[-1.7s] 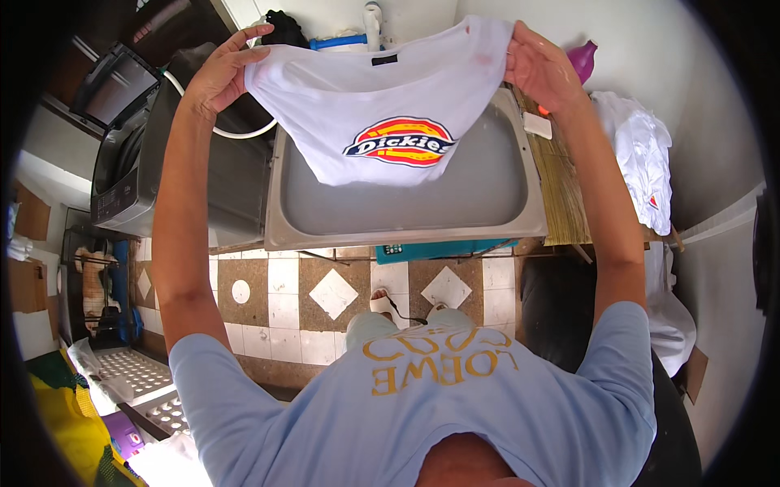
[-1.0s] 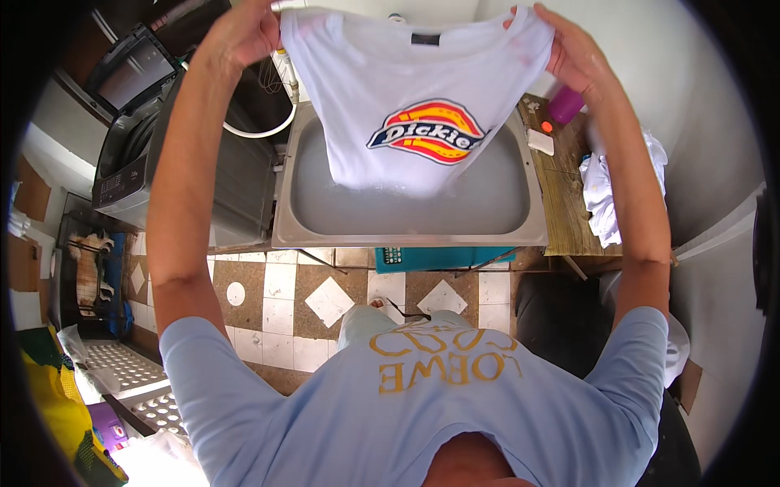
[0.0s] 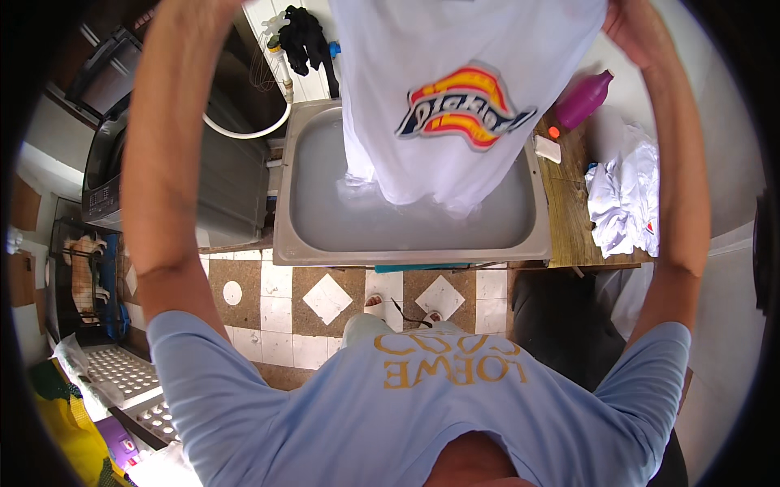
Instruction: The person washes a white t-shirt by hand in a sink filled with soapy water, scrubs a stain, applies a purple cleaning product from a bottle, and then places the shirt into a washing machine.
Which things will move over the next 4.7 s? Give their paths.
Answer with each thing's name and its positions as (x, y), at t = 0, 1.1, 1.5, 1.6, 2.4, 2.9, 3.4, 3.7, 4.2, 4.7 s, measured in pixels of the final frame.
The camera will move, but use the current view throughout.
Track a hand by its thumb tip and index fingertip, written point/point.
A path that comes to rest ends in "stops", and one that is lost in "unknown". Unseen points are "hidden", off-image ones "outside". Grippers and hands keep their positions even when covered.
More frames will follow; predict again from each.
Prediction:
white Dickies logo t-shirt: (448, 103) (423, 199) (428, 208) (424, 200) (430, 204) (429, 205) (414, 203) (419, 196) (415, 199) (417, 208)
right hand: outside (439, 165)/(443, 153) (439, 142)/(425, 142) (456, 144)/(456, 142) (467, 183)/(473, 174) (475, 179)/(477, 180) (494, 169)/(489, 159) (417, 154)/(407, 136) (453, 182)/(452, 178) (436, 177)/(433, 169)

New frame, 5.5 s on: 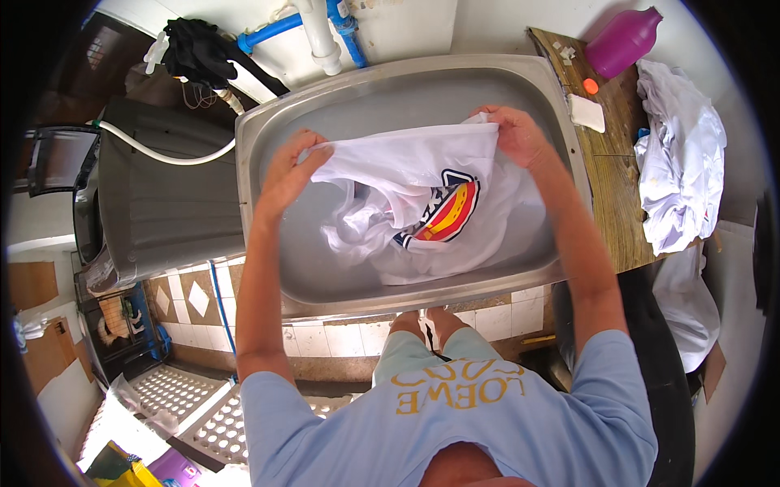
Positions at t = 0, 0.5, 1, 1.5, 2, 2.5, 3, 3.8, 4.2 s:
white Dickies logo t-shirt: (417, 201) (426, 210) (407, 207) (428, 212) (410, 191) (417, 186) (433, 190) (432, 198) (430, 196)
left hand: (329, 155)/(330, 148) (414, 128)/(413, 117) (463, 136)/(461, 138) (351, 220)/(331, 212) (291, 161)/(293, 151) (299, 143)/(305, 139) (372, 170)/(353, 147) (446, 129)/(431, 137) (395, 114)/(390, 120)
right hand: (491, 114)/(478, 115) (440, 107)/(425, 112) (446, 125)/(435, 128) (423, 150)/(410, 122) (454, 87)/(448, 76) (484, 97)/(487, 74) (427, 80)/(431, 76) (422, 108)/(410, 117) (409, 96)/(398, 106)

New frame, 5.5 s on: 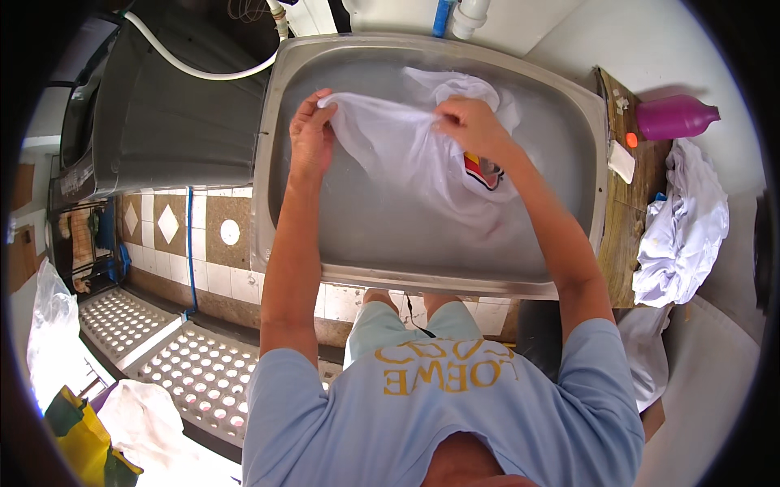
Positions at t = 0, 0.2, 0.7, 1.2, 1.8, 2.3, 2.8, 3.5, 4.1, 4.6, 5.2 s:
white Dickies logo t-shirt: (433, 156) (441, 139) (453, 132) (453, 152) (445, 156) (444, 157) (459, 158) (459, 172) (461, 178) (590, 146) (511, 151)
left hand: (344, 110)/(337, 95) (413, 151)/(376, 99) (496, 132)/(484, 136) (426, 104)/(412, 97) (366, 182)/(367, 163) (347, 146)/(351, 139) (402, 150)/(386, 154) (439, 82)/(441, 91) (470, 111)/(471, 100) (475, 200)/(424, 107) (524, 92)/(531, 78)
right hand: (445, 129)/(436, 115) (462, 89)/(456, 83) (482, 110)/(466, 96) (482, 111)/(472, 115) (509, 139)/(526, 128) (520, 132)/(511, 126) (553, 121)/(542, 115) (539, 126)/(535, 126) (482, 127)/(476, 114) unknown

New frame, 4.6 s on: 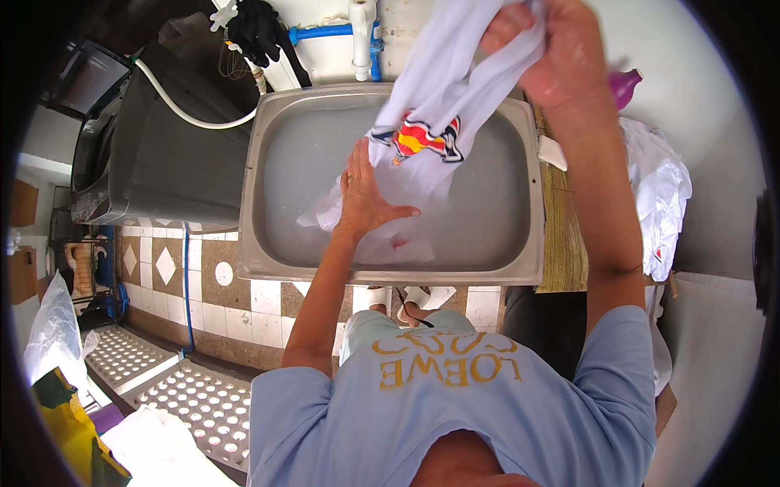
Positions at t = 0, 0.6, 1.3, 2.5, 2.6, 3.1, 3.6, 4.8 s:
white Dickies logo t-shirt: (433, 122) (432, 159) (413, 139) (427, 181) (426, 181) (423, 172) (410, 183) (111, 322)
left hand: (416, 209)/(363, 138) (427, 109)/(435, 97) (411, 208)/(364, 136) (399, 160)/(390, 153) (414, 169)/(400, 157) (460, 218)/(462, 208) (441, 219)/(443, 212) (75, 341)/(78, 338)
right hand: (516, 2)/(504, 4) (503, 149)/(498, 134) (406, 124)/(418, 84) (482, 158)/(457, 147) (469, 155)/(448, 149) (410, 180)/(411, 178) (396, 169)/(402, 174) (142, 280)/(135, 276)

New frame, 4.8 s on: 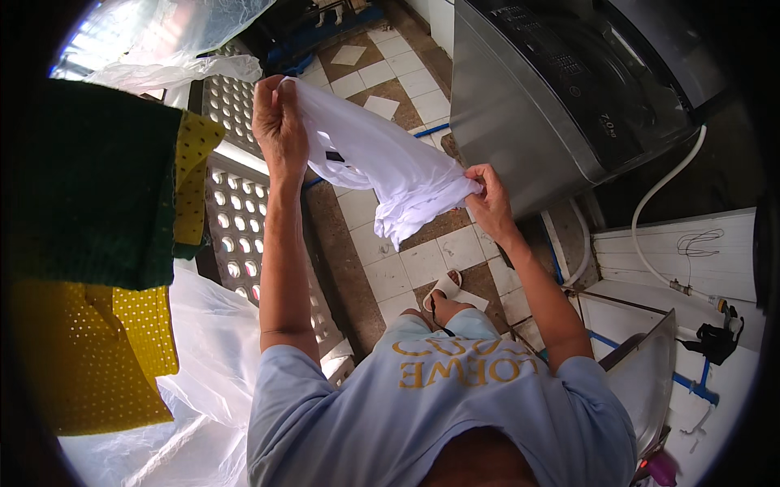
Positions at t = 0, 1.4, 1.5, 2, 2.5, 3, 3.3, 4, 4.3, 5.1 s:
white Dickies logo t-shirt: (384, 164) outside outside outside outside outside outside outside outside outside
left hand: (286, 82)/(293, 83) outside outside outside outside outside outside outside (352, 11)/(354, 15) outside
right hand: (469, 193)/(470, 177) outside outside outside outside outside outside outside outside outside

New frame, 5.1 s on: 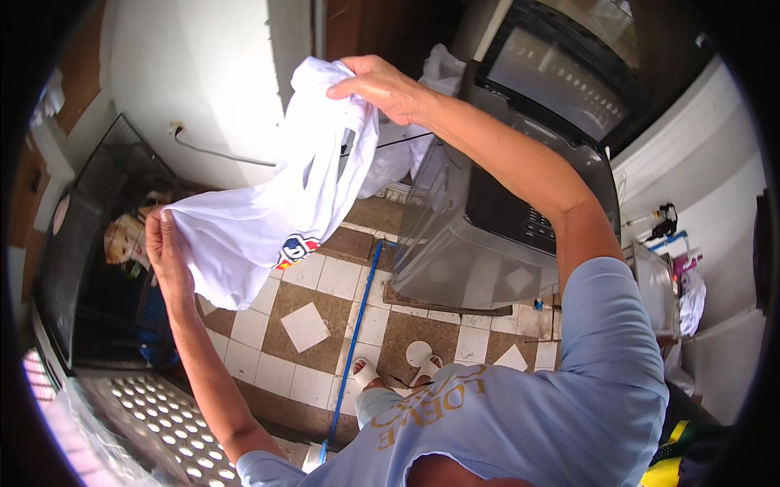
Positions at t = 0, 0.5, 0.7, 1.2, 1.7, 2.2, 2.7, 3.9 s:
white Dickies logo t-shirt: (280, 207) (422, 186) (479, 182) (559, 180) (631, 237) hidden hidden hidden

